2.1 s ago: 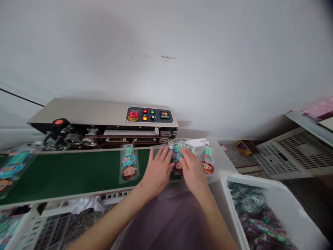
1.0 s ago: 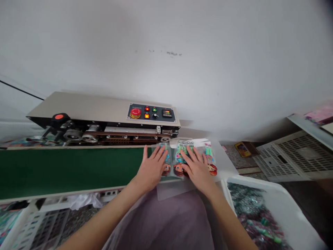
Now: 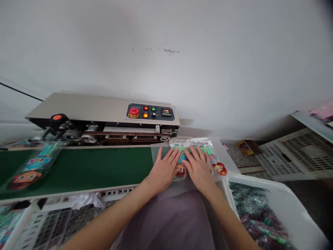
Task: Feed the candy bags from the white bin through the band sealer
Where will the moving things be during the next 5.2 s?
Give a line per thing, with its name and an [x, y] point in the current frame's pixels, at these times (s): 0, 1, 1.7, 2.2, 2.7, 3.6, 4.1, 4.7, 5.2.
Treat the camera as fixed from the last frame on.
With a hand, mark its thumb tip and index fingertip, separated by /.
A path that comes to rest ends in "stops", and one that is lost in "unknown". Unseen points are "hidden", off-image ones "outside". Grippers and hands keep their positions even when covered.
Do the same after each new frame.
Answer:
cartoon girl candy bag: [180, 162] [112, 163] [112, 163] hidden hidden hidden hidden hidden hidden
cartoon girl candy bag: hidden [179, 160] [171, 158] [130, 159] [130, 159] hidden hidden hidden hidden
cartoon girl candy bag: hidden hidden hidden [179, 160] [178, 160] [127, 161] [127, 161] hidden hidden
cartoon girl candy bag: hidden hidden hidden [186, 161] [186, 159] [173, 160] [164, 160] [96, 166] [96, 166]
cartoon girl candy bag: hidden hidden hidden hidden hidden [193, 163] [179, 163] [172, 160] [137, 159]
cartoon girl candy bag: hidden hidden hidden hidden hidden hidden hidden [187, 160] [180, 162]
left hand: [180, 168]/[182, 154] [182, 173]/[182, 160] [176, 168]/[177, 156] [169, 163]/[173, 153] [179, 168]/[178, 154] [163, 166]/[165, 155] [168, 167]/[171, 156] [175, 169]/[176, 156] [169, 167]/[169, 155]
right hand: [185, 159]/[184, 150] [184, 145]/[176, 143] [188, 159]/[188, 150] [189, 158]/[191, 151] [185, 161]/[184, 151] [195, 163]/[196, 154] [180, 163]/[180, 152] [186, 163]/[185, 153] [183, 151]/[180, 145]

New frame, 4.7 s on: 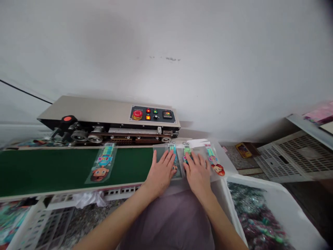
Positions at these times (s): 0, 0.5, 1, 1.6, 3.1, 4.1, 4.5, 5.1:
cartoon girl candy bag: [173, 160] [141, 158] [141, 158] hidden hidden hidden hidden hidden
cartoon girl candy bag: [187, 159] [181, 160] [178, 160] [176, 160] [38, 165] hidden hidden hidden
cartoon girl candy bag: hidden hidden [184, 161] [183, 162] [178, 162] [175, 159] [159, 159] [88, 166]
red-haired cartoon girl candy bag: [214, 161] [214, 161] [214, 161] [214, 161] [214, 161] [214, 159] [195, 161] [172, 162]
left hand: [176, 168]/[177, 156] [171, 167]/[170, 155] [182, 172]/[183, 160] [181, 169]/[181, 158] [177, 171]/[180, 159] [184, 167]/[182, 156] [162, 166]/[164, 155] [155, 229]/[160, 209]
right hand: [186, 162]/[186, 154] [183, 151]/[181, 146] [189, 152]/[180, 146] [190, 152]/[183, 146] [180, 150]/[176, 147] [206, 158]/[206, 151] [189, 162]/[192, 154] [169, 162]/[170, 151]

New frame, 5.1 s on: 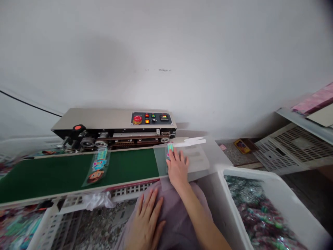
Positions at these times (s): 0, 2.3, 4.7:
right hand: [169, 159]/[169, 149] outside outside

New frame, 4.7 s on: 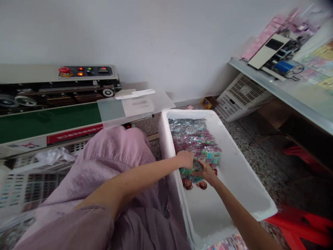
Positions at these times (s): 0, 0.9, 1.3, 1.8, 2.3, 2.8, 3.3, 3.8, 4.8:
bunch of candy bags: [194, 174] [182, 129] [124, 96] [111, 89] [116, 93] [116, 94] [114, 89] [122, 92] [133, 98]
right hand: [192, 173]/[191, 163] [182, 129]/[185, 119] [126, 95]/[129, 84] [127, 78]/[128, 78] [130, 85]/[132, 85] [127, 76]/[131, 78] [124, 91]/[132, 84] [125, 99]/[130, 96] [137, 93]/[142, 94]

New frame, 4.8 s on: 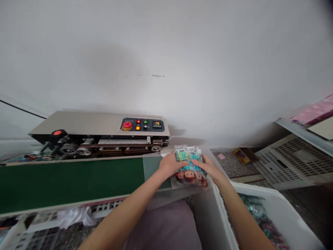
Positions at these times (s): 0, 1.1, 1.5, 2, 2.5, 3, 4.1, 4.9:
bunch of candy bags: [189, 167] [181, 168] [186, 168] stops
cartoon girl candy bag: hidden [163, 168] [146, 168] [86, 177] [86, 177] hidden hidden hidden
cartoon girl candy bag: hidden hidden [169, 169] [164, 170] [163, 169] [124, 172] hidden hidden
cartoon girl candy bag: hidden hidden hidden hidden hidden [164, 168] [59, 179] hidden
cartoon girl candy bag: hidden hidden hidden hidden hidden hidden [143, 169] [38, 182]
cartoon girl candy bag: hidden hidden hidden hidden hidden hidden [163, 168] [112, 172]
left hand: [188, 164]/[180, 159] [169, 172]/[171, 160] [162, 169]/[165, 158] [162, 169]/[166, 160] [172, 172]/[169, 160] [171, 173]/[171, 160] [162, 169]/[164, 158] [171, 175]/[171, 162]
right hand: [192, 160]/[194, 156] [175, 165]/[173, 157] [174, 166]/[174, 156] [169, 162]/[167, 151] [176, 165]/[175, 157] [176, 166]/[175, 157] [173, 165]/[171, 157] [177, 169]/[178, 159]

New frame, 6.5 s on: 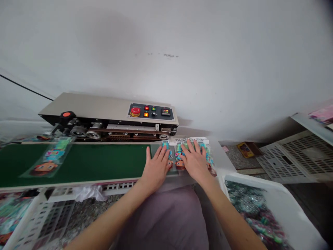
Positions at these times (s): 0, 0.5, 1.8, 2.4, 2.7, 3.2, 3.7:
cartoon girl candy bag: [166, 157] [118, 157] hidden hidden hidden hidden hidden
cartoon girl candy bag: [180, 157] [178, 157] [88, 160] [88, 160] hidden hidden hidden
cartoon girl candy bag: hidden hidden [176, 156] [176, 156] [164, 155] [115, 157] [115, 157]
cartoon girl candy bag: hidden hidden hidden hidden [184, 155] [180, 157] [176, 156]
left hand: [169, 162]/[170, 152] [182, 162]/[181, 149] [177, 164]/[178, 152] [179, 164]/[179, 152] [168, 160]/[169, 150] [180, 163]/[181, 152] [180, 164]/[180, 153]
right hand: [183, 155]/[182, 146] [186, 155]/[184, 146] [185, 150]/[180, 143] [184, 149]/[178, 142] [191, 154]/[190, 146] [185, 151]/[180, 144] [180, 146]/[173, 140]

